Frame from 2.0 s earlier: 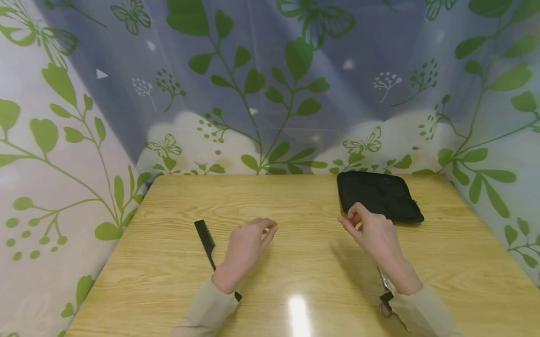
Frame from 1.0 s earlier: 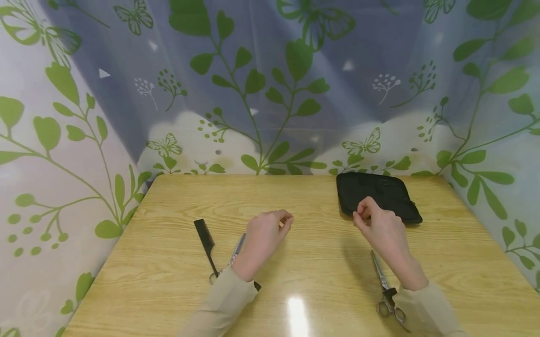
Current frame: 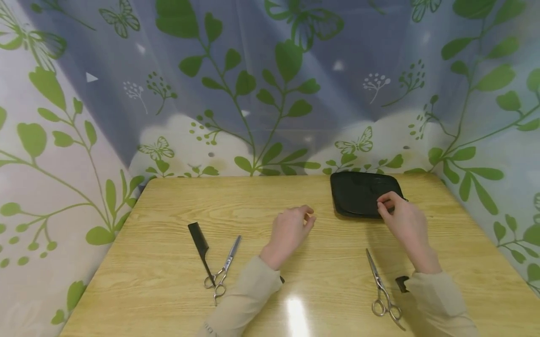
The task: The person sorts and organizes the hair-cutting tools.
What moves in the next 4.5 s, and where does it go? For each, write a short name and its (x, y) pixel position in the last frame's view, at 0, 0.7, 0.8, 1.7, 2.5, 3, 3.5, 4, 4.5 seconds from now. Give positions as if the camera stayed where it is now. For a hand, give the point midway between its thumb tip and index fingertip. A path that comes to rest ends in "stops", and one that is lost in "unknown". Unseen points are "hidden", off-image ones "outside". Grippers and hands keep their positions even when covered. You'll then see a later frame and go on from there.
left hand: (311, 213) (316, 214) (316, 213) (324, 202) (329, 199) (330, 200) (336, 200) (335, 207) (334, 211)
right hand: (373, 201) (388, 200) (389, 199) (405, 198) (406, 201) (406, 201) (402, 201) (399, 202) (398, 203)

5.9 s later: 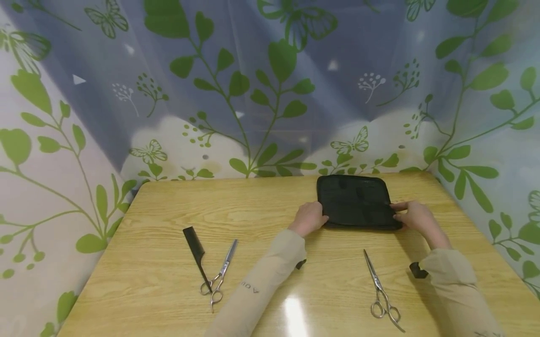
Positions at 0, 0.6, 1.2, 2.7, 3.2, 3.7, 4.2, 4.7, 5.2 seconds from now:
black zippered tool case: (357, 201) (354, 203) (348, 206) (336, 210) (334, 211) (328, 213) (322, 216) (316, 218) (311, 219)
left hand: (321, 217) (318, 219) (313, 221) (300, 229) (299, 226) (293, 231) (287, 230) (281, 231) (276, 234)
right hand: (387, 209) (384, 210) (379, 213) (367, 216) (365, 216) (359, 218) (354, 219) (347, 222) (342, 224)

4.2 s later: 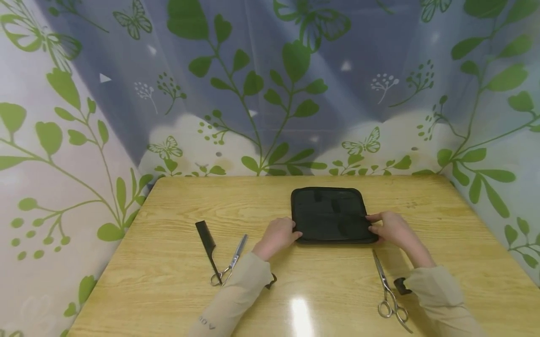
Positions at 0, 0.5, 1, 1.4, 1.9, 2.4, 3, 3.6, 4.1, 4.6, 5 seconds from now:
black zippered tool case: (332, 215) (325, 217) (320, 218) (315, 221) (308, 223) (304, 226) (301, 230) (300, 235) (299, 239) stops
left hand: (296, 228) (291, 228) (285, 231) (278, 241) (274, 240) (269, 241) (267, 243) (264, 251) stops
right hand: (363, 220) (357, 222) (351, 224) (345, 226) (340, 229) (336, 233) (334, 236) (333, 242) stops

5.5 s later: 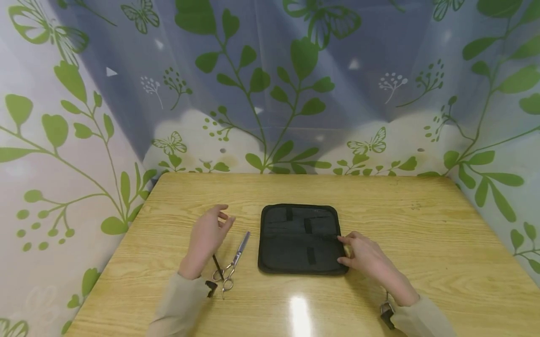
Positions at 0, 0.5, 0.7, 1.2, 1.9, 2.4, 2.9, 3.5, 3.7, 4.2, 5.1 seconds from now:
black tail comb: (213, 254) (212, 247) (212, 247) (206, 246) (202, 242) (227, 237) (258, 234) (267, 222) (271, 221) (279, 222) (280, 224)
left hand: (234, 211) (208, 228) (211, 231) (209, 232) (209, 218) (234, 210) (261, 207) (262, 201) (263, 202) (269, 205) (265, 209)
right hand: (334, 245) (334, 245) (334, 245) (334, 245) (334, 245) (333, 235) (311, 238) (294, 249) (292, 245) (303, 237) (316, 232)

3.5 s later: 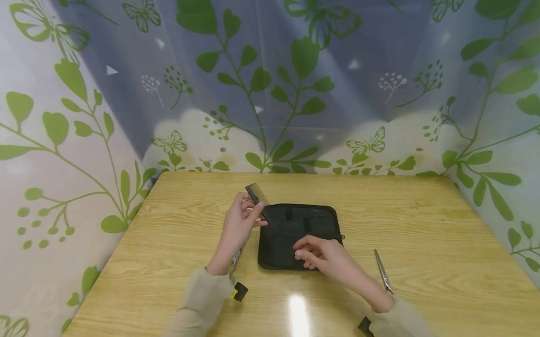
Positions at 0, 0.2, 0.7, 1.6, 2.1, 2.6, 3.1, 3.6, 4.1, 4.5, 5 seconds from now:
black tail comb: (267, 220) (271, 219) (279, 221) (280, 222) (276, 224) (261, 229) (260, 237) (260, 241) (261, 242) (264, 243) (265, 244)
left hand: (262, 200) (263, 200) (269, 203) (265, 208) (256, 210) (236, 214) (238, 220) (240, 227) (239, 228) (244, 228) (243, 231)
right hand: (294, 247) (292, 244) (303, 236) (316, 231) (318, 231) (319, 246) (319, 251) stops

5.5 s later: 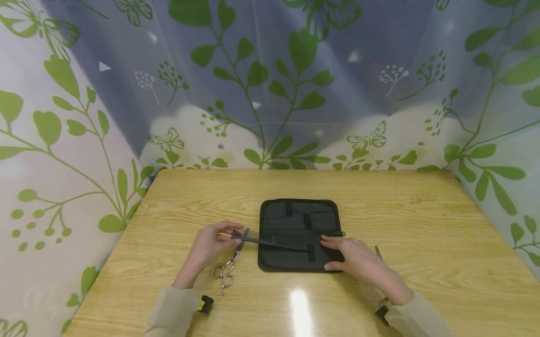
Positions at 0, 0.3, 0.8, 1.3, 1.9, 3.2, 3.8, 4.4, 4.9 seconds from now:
black tail comb: (265, 242) (266, 243) (269, 246) (273, 247) (281, 249) (296, 250) stops
left hand: (243, 232) (242, 234) (246, 237) (250, 238) (256, 240) (269, 244) stops

